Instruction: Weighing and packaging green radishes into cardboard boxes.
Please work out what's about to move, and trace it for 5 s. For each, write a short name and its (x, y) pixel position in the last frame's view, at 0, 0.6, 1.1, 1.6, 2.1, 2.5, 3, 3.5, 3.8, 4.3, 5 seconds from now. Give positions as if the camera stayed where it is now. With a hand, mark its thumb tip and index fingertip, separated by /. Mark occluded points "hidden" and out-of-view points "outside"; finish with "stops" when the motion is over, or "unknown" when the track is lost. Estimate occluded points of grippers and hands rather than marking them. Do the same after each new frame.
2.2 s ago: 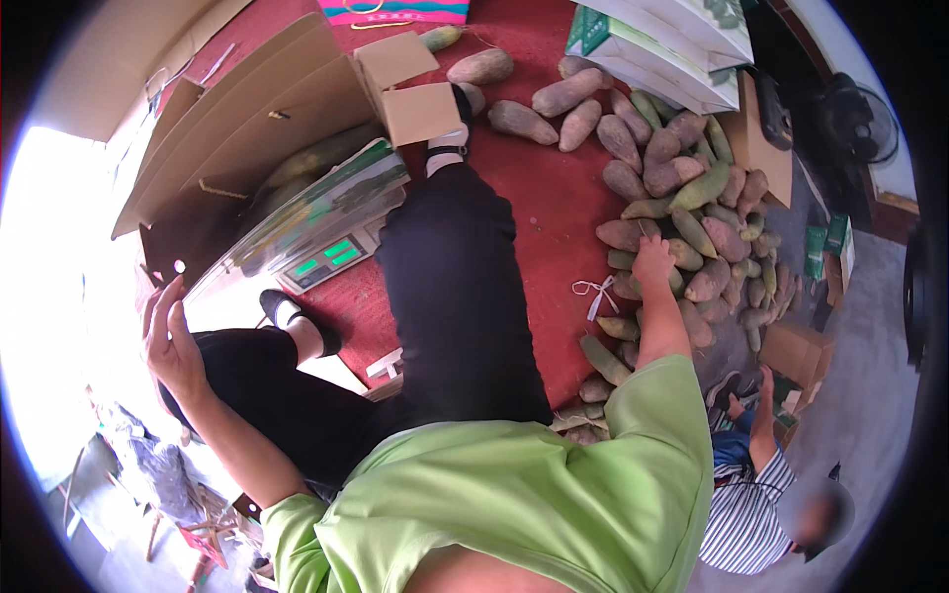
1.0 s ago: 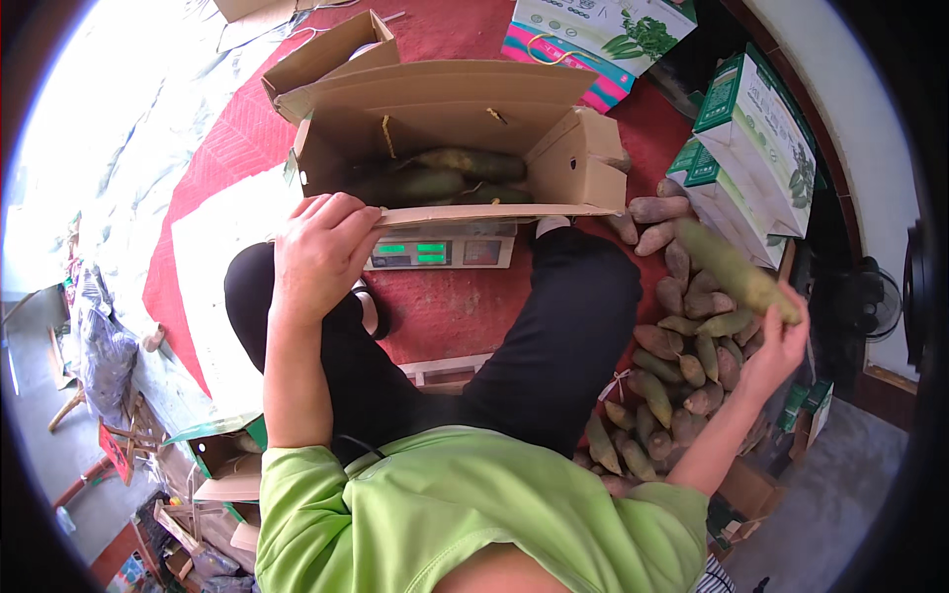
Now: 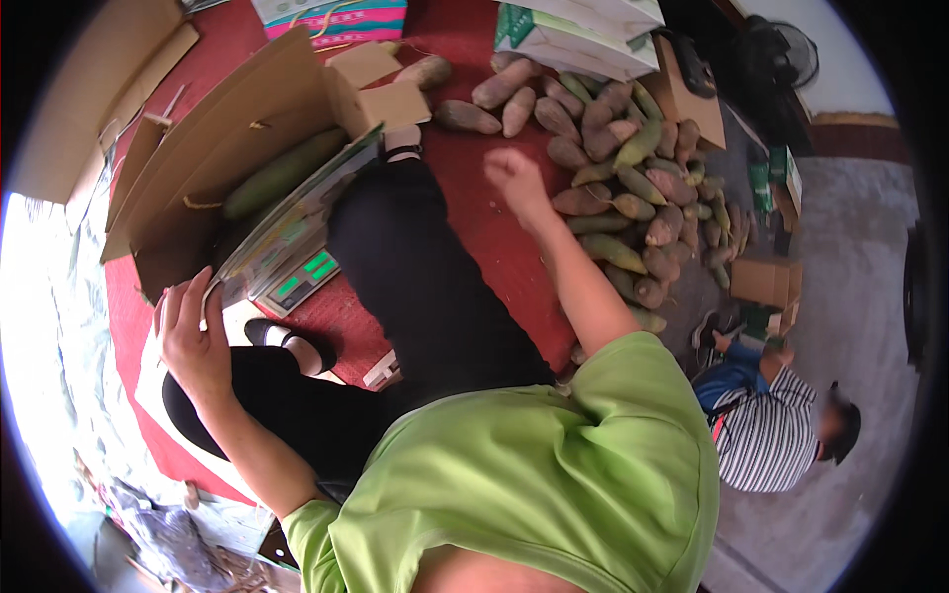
green and white cardboard gift box: (259, 185) (261, 182) (268, 185) (245, 190) (233, 192) (224, 200) (217, 213) (219, 234) (225, 238) (244, 198) (258, 196)
green radish with yellow tip: (633, 206) (633, 206) (633, 206) (632, 209) (644, 205) (555, 101) (267, 123) hidden hidden hidden hidden
left hand: (211, 290)/(203, 270) (177, 303)/(176, 287) (187, 308)/(183, 291) (226, 302)/(207, 297) (243, 303)/(214, 296) (242, 309)/(213, 294) (230, 299)/(208, 291) (202, 282)/(186, 274) (199, 283)/(184, 277) (174, 299)/(173, 283) (173, 297)/(171, 282)
right hand: (488, 171)/(485, 162) (557, 234)/(558, 230) (599, 192)/(600, 193) (624, 203)/(617, 200) (665, 199)/(667, 190) (637, 101)/(629, 82) outside (438, 52)/(418, 45) (496, 193)/(489, 186) (482, 273)/(475, 271) (579, 244)/(582, 232)

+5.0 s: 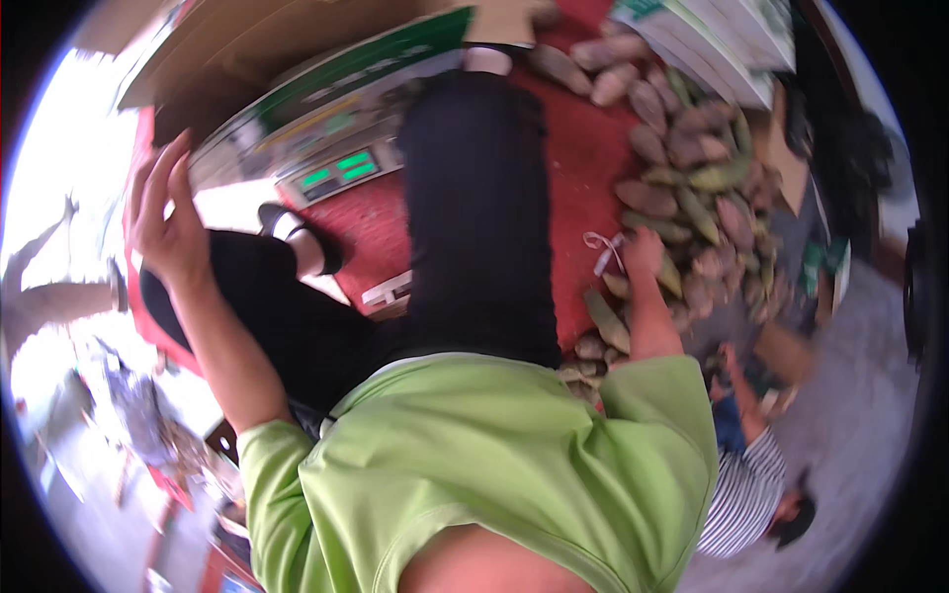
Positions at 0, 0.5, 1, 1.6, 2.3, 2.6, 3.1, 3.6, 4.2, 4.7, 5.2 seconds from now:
green and white cardboard gift box: (311, 67) (299, 78) (293, 65) (260, 74) (275, 59) (284, 63) (175, 125) (104, 310) (210, 385) (193, 388) (193, 388)
yellow-green radish: (663, 267) (644, 251) (627, 240) (589, 219) (588, 207) stops
left hand: (180, 156)/(182, 139) (204, 146)/(193, 134) (209, 154)/(196, 142) (209, 164)/(192, 150) (213, 160)/(215, 150) (248, 140)/(249, 137) (132, 203)/(127, 202) (106, 372)/(104, 374) (200, 447)/(193, 441) (165, 354)/(160, 343) (293, 187)/(307, 169)
right hand: (630, 240)/(637, 230) (651, 264)/(661, 238) (630, 255)/(641, 231) (568, 163)/(573, 164) outside outside unknown

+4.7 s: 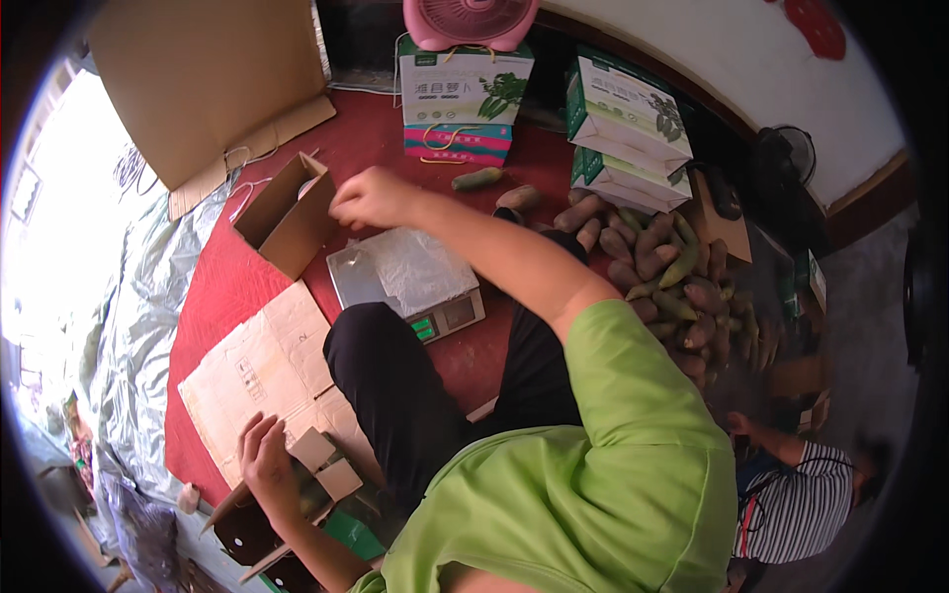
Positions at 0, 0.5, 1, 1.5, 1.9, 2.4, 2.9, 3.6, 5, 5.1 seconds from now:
green and white cardboard gift box: (629, 111) (629, 111) (629, 111) (634, 112) (631, 114) (622, 121) (630, 155) (472, 74) (431, 211) (433, 207)
left hand: (280, 437)/(280, 425) (460, 290)/(472, 278) (449, 289)/(453, 281) (442, 291)/(445, 283) (441, 295)/(445, 286) (439, 295)/(444, 284) (434, 283)/(438, 274) (382, 45)/(364, 43) (354, 270)/(362, 250) (354, 270)/(361, 256)
right hand: (335, 213)/(332, 215) (594, 160)/(589, 172) (605, 112)/(588, 140) (606, 114)/(610, 152) (600, 112)/(607, 145) (622, 159)/(616, 163) (657, 249)/(643, 229) (643, 191)/(601, 163) (582, 213)/(571, 198) (597, 229)/(588, 216)

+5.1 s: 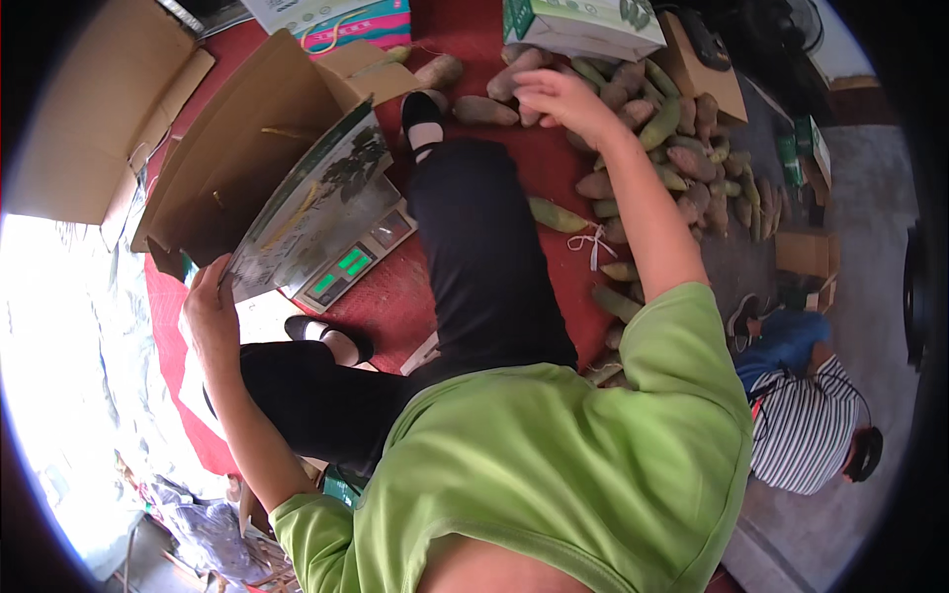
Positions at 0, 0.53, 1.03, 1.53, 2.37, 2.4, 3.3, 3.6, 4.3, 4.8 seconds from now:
green and white cardboard gift box: (267, 170) (264, 180) (278, 197) (260, 208) (246, 211) (246, 214) (265, 202) (274, 188) (278, 190) (282, 195)
yellow-green radish: (559, 216) (538, 213) (548, 225) (482, 218) (274, 214) (278, 217) hidden hidden hidden (319, 228)
left hand: (223, 279)/(224, 258) (215, 305)/(218, 284) (225, 327)/(229, 301) (235, 322)/(236, 298) (243, 301)/(243, 286) (243, 300)/(244, 285) (231, 311)/(233, 291) (229, 311)/(232, 291) (228, 318)/(227, 298) (226, 338)/(228, 303)
right hand: (520, 104)/(508, 87) (555, 224)/(559, 212) (555, 244)/(557, 213) (557, 219)/(565, 190) (315, 194)/(287, 176) (315, 201)/(294, 185) (297, 110)/(277, 84) (539, 172)/(540, 163) (636, 180)/(637, 156) (639, 172)/(637, 162)

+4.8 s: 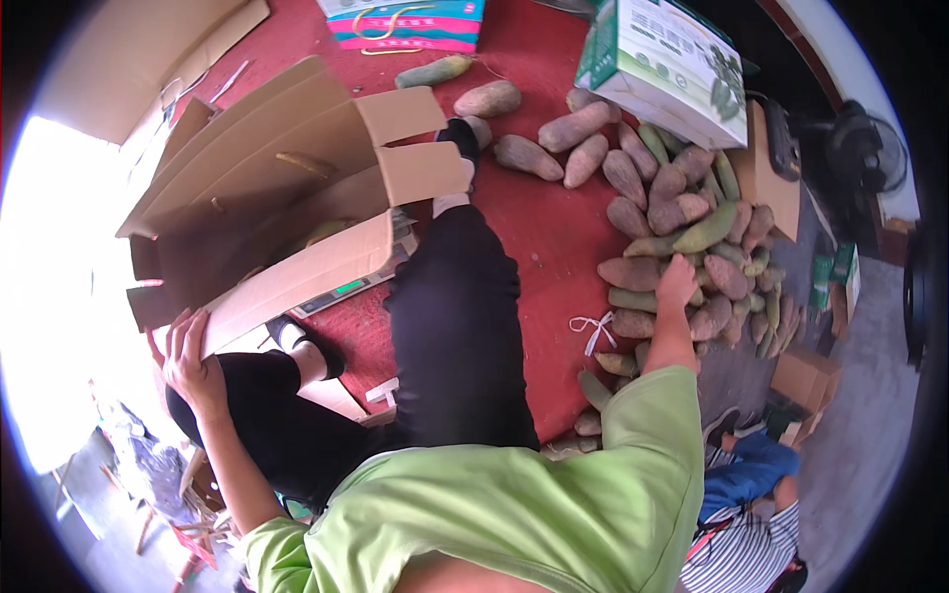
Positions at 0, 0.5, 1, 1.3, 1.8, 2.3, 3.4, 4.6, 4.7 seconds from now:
green and white cardboard gift box: (282, 208) (271, 219) (251, 235) (244, 240) (242, 232) (275, 210) (279, 207) (255, 220) (253, 221)
green radish with pale tip: (690, 282) (682, 279) (684, 170) (331, 115) (303, 188) (296, 213) stops
brownish-pink radish: (630, 273) (630, 273) (630, 273) (630, 273) (630, 273) (630, 273) (629, 277) (599, 152) (549, 115)
left hand: (195, 346)/(202, 312) (206, 337)/(208, 311) (213, 329)/(216, 315) (217, 331)/(220, 315) (212, 330)/(215, 314) (204, 328)/(208, 307) (192, 335)/(200, 307) (210, 329)/(212, 306) (210, 329)/(213, 306)
right hand: (672, 272)/(674, 260) (663, 286)/(670, 262) (728, 199)/(750, 168) (339, 114)/(323, 7) (255, 235)/(246, 215) (470, 69)/(463, 37) (637, 270)/(665, 270) (602, 182)/(651, 127) (555, 154)/(610, 65)

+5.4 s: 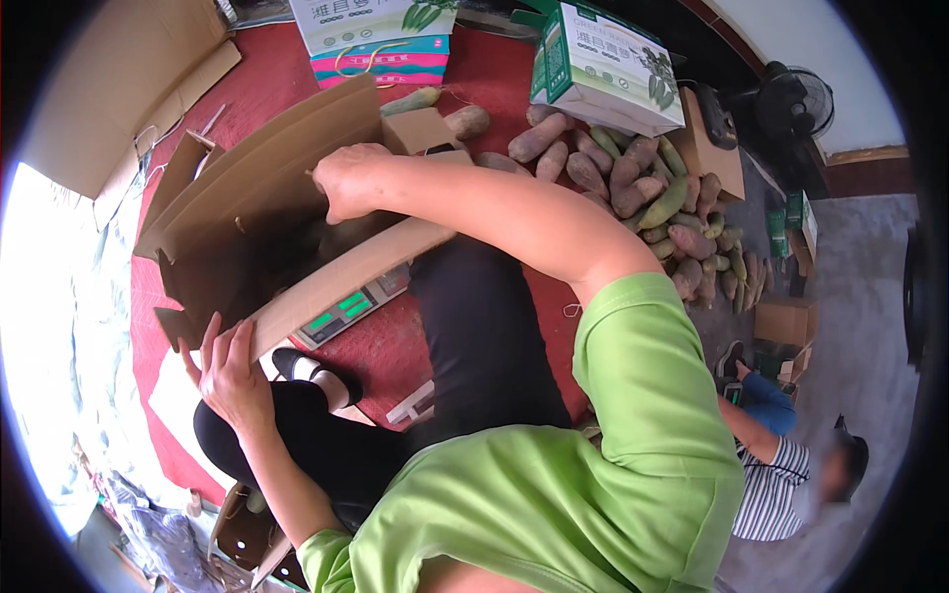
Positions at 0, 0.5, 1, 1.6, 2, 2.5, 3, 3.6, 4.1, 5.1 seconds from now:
green and white cardboard gift box: (289, 230) (305, 219) (295, 222) (310, 233) (306, 234) (295, 233) (283, 233) (284, 205) (280, 239) (287, 229)
brownish-pink radish: (415, 181) (362, 214) stops
brownish-pink radish: (500, 163) (500, 163) (500, 163) (501, 169) (500, 204) (509, 218) (508, 79) (240, 268) (281, 258) (281, 258)
left hand: (240, 342)/(245, 322) (236, 345)/(242, 320) (230, 350)/(235, 323) (238, 351)/(242, 328) (240, 351)/(243, 331) (242, 352)/(245, 328) (247, 343)/(246, 322) (232, 341)/(225, 337) (226, 341)/(217, 343) (214, 352)/(207, 349)
right hand: (340, 224)/(333, 189) (556, 184)/(557, 174) (541, 255)/(545, 245) (495, 190)/(491, 155) (500, 218)/(498, 190) (508, 237)/(525, 217) (505, 125)/(506, 56) (281, 281)/(273, 253) (337, 128)/(326, 104) (588, 238)/(593, 242)

